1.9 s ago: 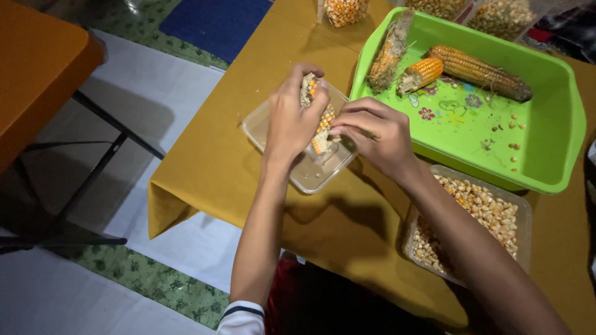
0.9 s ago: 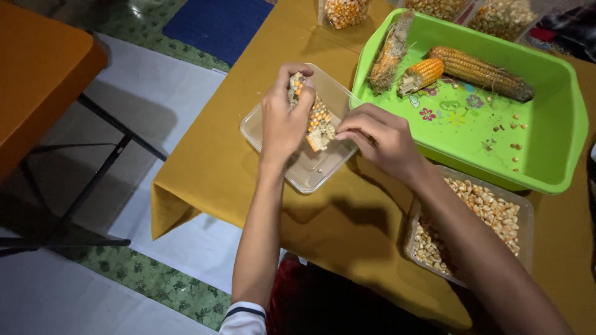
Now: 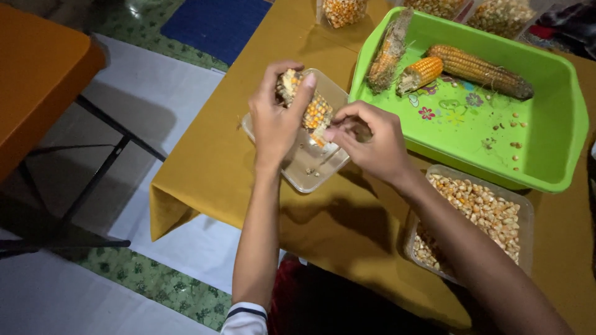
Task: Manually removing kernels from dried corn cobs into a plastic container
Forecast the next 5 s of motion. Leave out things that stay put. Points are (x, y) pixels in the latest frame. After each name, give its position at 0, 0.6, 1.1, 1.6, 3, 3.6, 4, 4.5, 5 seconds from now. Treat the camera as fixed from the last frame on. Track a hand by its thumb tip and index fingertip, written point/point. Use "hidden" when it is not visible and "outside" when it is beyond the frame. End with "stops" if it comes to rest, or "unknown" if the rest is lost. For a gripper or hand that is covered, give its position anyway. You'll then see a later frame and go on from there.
partly shelled dried corn cob: (310, 108) (311, 113) (312, 114) (312, 114) (309, 114) (288, 109) (301, 107) (378, 115) (489, 159)
left hand: (311, 78)/(302, 67) (317, 81)/(310, 75) (320, 82)/(314, 77) (320, 83)/(314, 78) (310, 81)/(304, 80) (291, 68)/(270, 77) (297, 65)/(281, 74) (375, 90)/(358, 74) (519, 159)/(492, 100)
right hand: (324, 133)/(333, 124) (327, 130)/(332, 127) (324, 134)/(334, 129) (329, 129)/(334, 130) (325, 128)/(326, 124) (337, 133)/(329, 126) (317, 143)/(323, 109) (389, 145)/(424, 105) (484, 202)/(532, 154)

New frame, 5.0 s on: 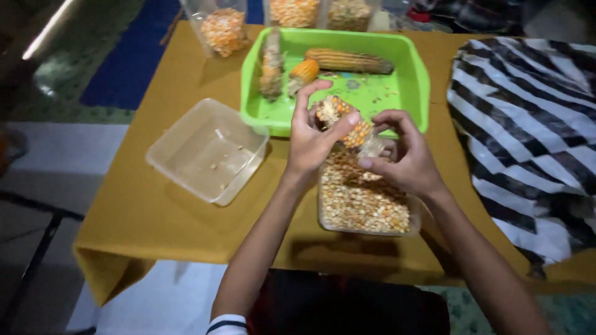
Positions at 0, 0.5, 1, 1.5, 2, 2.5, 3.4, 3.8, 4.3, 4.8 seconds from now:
partly shelled dried corn cob: (347, 126) (360, 145) (352, 147) stops
left hand: (355, 118)/(327, 81) (374, 117)/(368, 99) (359, 117)/(358, 106) (350, 111)/(354, 106) (359, 119)/(353, 103) (359, 119)/(356, 104) stops
right hand: (361, 161)/(382, 113) (373, 155)/(360, 137) (362, 157)/(355, 132) (364, 156)/(354, 133) (366, 158)/(363, 126) (362, 162)/(358, 133) (365, 162)/(359, 130) (365, 164)/(357, 133) (364, 165)/(358, 133) (365, 155)/(357, 129)

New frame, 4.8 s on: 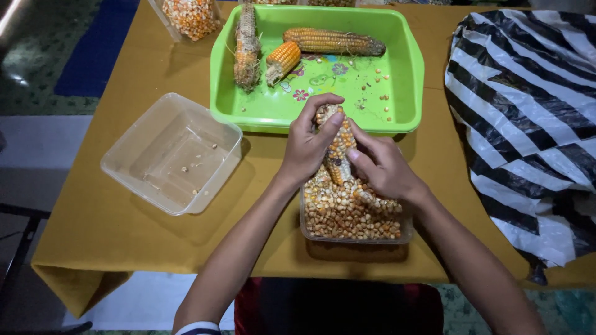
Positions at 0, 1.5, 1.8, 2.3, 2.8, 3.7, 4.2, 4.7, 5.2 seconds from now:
partly shelled dried corn cob: (337, 142) (342, 125) (340, 127) (340, 129) stops
left hand: (339, 112)/(341, 97) (346, 118)/(328, 81) (352, 124)/(332, 83) (345, 122)/(330, 96) (348, 122)/(338, 102) (356, 129)/(342, 105) (344, 117)/(333, 100) (351, 122)/(338, 101) (345, 115)/(335, 94)
right hand: (352, 154)/(343, 123) (361, 140)/(351, 104) (353, 145)/(347, 103) (359, 146)/(348, 107) (361, 145)/(348, 108) (359, 145)/(346, 108) (355, 152)/(343, 107) (357, 150)/(346, 111) (359, 148)/(343, 109)

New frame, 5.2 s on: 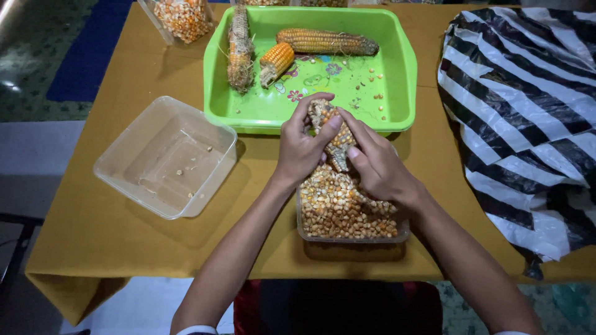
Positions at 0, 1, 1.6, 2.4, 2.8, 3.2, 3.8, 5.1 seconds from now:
left hand: (339, 116)/(329, 95) (343, 124)/(332, 90) (349, 131)/(334, 93) (351, 133)/(338, 100) (339, 123)/(326, 96) (332, 123)/(318, 97) (323, 113)/(312, 88) (336, 130)/(333, 94)
right hand: (354, 148)/(337, 110) (355, 146)/(340, 107) (357, 148)/(341, 109) (353, 154)/(344, 111) (349, 142)/(361, 134) (347, 140)/(347, 131) (351, 143)/(351, 138) (355, 149)/(352, 121)

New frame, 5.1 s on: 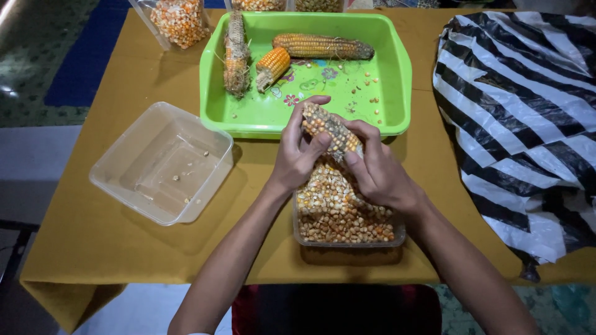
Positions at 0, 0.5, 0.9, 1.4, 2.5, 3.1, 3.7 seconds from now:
left hand: (330, 136)/(326, 99) (342, 146)/(334, 109) (332, 139)/(330, 109) (335, 141)/(332, 103) (335, 138)/(329, 96) (332, 136)/(328, 94) (329, 130)/(328, 96)
right hand: (349, 154)/(345, 125) (343, 164)/(350, 128) (350, 154)/(350, 129) (352, 156)/(350, 125) (348, 151)/(349, 130) (335, 163)/(350, 125) (348, 148)/(351, 127)

